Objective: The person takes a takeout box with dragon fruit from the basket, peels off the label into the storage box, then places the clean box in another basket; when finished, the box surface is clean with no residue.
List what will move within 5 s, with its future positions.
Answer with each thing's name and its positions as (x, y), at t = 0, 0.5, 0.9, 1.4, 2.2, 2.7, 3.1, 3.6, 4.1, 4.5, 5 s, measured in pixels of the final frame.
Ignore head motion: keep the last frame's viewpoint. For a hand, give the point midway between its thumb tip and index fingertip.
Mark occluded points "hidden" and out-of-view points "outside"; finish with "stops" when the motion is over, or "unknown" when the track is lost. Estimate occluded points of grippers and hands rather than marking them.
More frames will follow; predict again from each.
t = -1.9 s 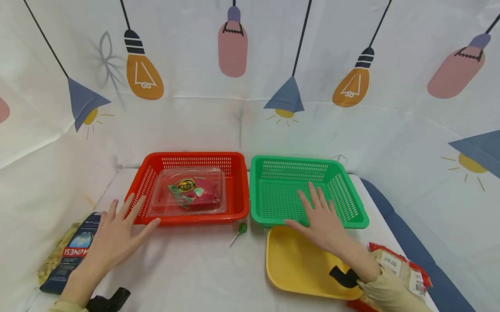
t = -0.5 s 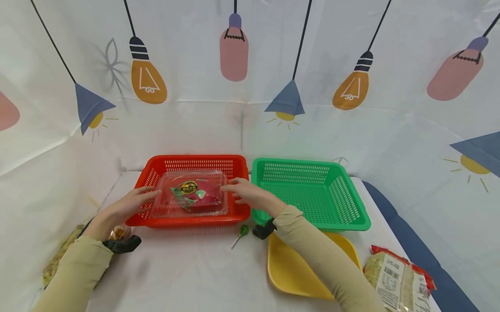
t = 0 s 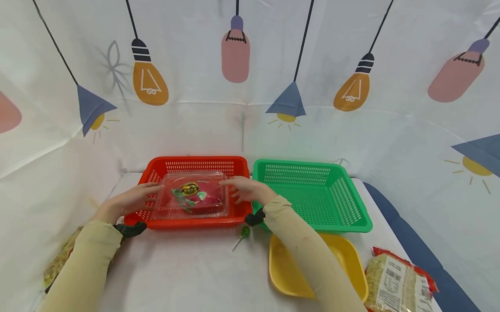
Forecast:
clear plastic box with dragon fruit: (192, 195) (192, 195) (193, 196) (193, 196) (194, 194) (193, 191) (195, 190) (193, 187) (193, 195) (191, 211) (191, 228)
black and yellow label sticker: (190, 189) (190, 189) (191, 190) (192, 189) (191, 187) (191, 183) (193, 181) (191, 177) (189, 186) (188, 202) (187, 220)
left hand: (160, 187) (160, 185) (160, 185) (161, 186) (161, 186) (159, 178) (159, 175) (154, 171) (151, 177) (149, 191) (148, 210)
right hand: (221, 184) (220, 181) (221, 180) (220, 180) (222, 178) (222, 174) (226, 174) (229, 172) (232, 177) (232, 189) (232, 205)

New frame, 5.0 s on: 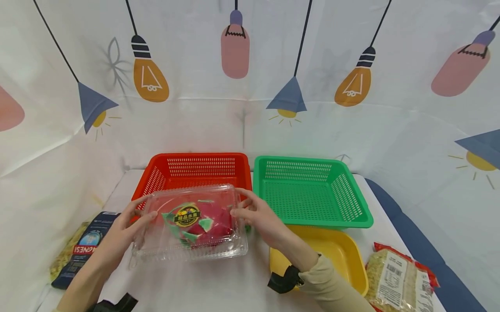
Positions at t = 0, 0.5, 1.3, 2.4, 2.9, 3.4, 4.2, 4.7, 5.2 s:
clear plastic box with dragon fruit: (191, 224) (189, 247) (190, 266) stops
black and yellow label sticker: (187, 216) (185, 241) (186, 263) (189, 261) (189, 261) (189, 261) (189, 261) (189, 260) (191, 256)
left hand: (149, 206) (147, 226) (153, 251) (159, 249) stops
right hand: (232, 202) (230, 222) (228, 243) (222, 243) (191, 264) (191, 265) (192, 256) (194, 255) (195, 253)

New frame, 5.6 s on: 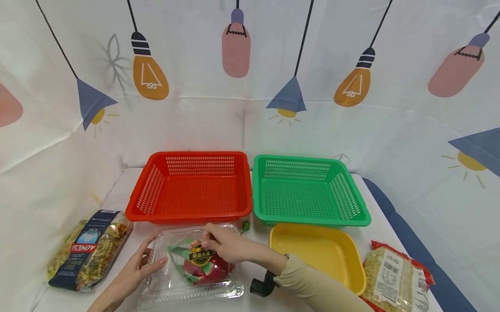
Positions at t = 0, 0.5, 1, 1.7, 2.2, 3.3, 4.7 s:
black and yellow label sticker: (200, 254) (227, 251) (258, 241) (281, 244) stops
right hand: (204, 248) (227, 244) (258, 241) (285, 248) (288, 251) (281, 251) (290, 253)

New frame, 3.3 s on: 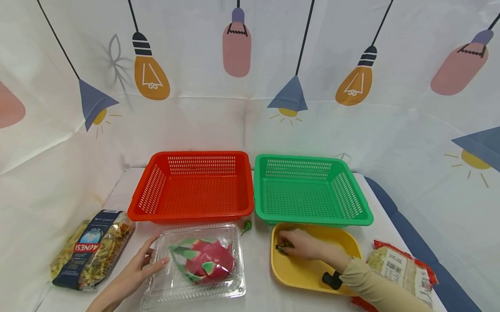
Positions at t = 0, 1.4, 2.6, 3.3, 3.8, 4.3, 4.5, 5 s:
clear plastic box with dragon fruit: (195, 263) (195, 263) (195, 263) (195, 264) (197, 261) (209, 249) (217, 242) (232, 228)
left hand: (161, 247) (161, 247) (161, 247) (161, 245) (158, 239) (169, 223) (175, 219) (191, 209)
right hand: (283, 251) (291, 252) (230, 242) (231, 241) (236, 238) (252, 227) (259, 222) (274, 212)

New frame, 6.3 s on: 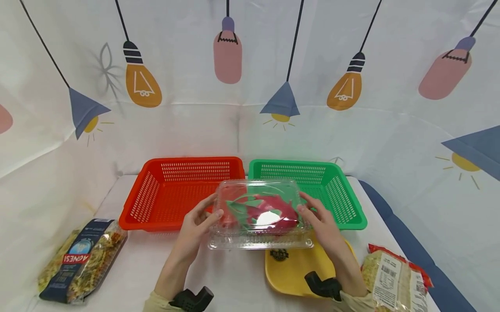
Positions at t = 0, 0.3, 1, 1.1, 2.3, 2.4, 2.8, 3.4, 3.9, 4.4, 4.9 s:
clear plastic box with dragon fruit: (259, 214) (265, 211) (286, 203) (287, 202) (297, 194) (298, 193) (299, 197) (297, 201) (298, 199) stops
left hand: (218, 205) (225, 202) (248, 192) (249, 191) (266, 182) (267, 183) (270, 187) (268, 189) (272, 187) stops
right hand: (301, 201) (307, 200) (327, 191) (328, 190) (333, 182) (333, 183) (332, 188) (331, 195) (330, 195) (330, 191) (330, 190)

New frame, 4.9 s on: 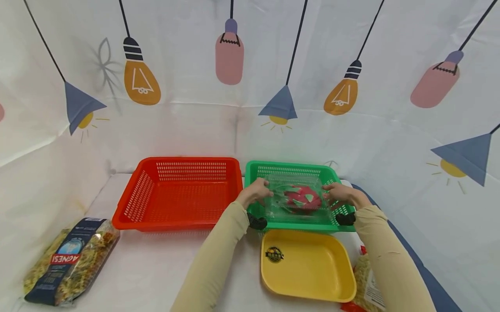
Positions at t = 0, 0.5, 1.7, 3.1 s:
left hand: (272, 189) (273, 189) (272, 188) (274, 206)

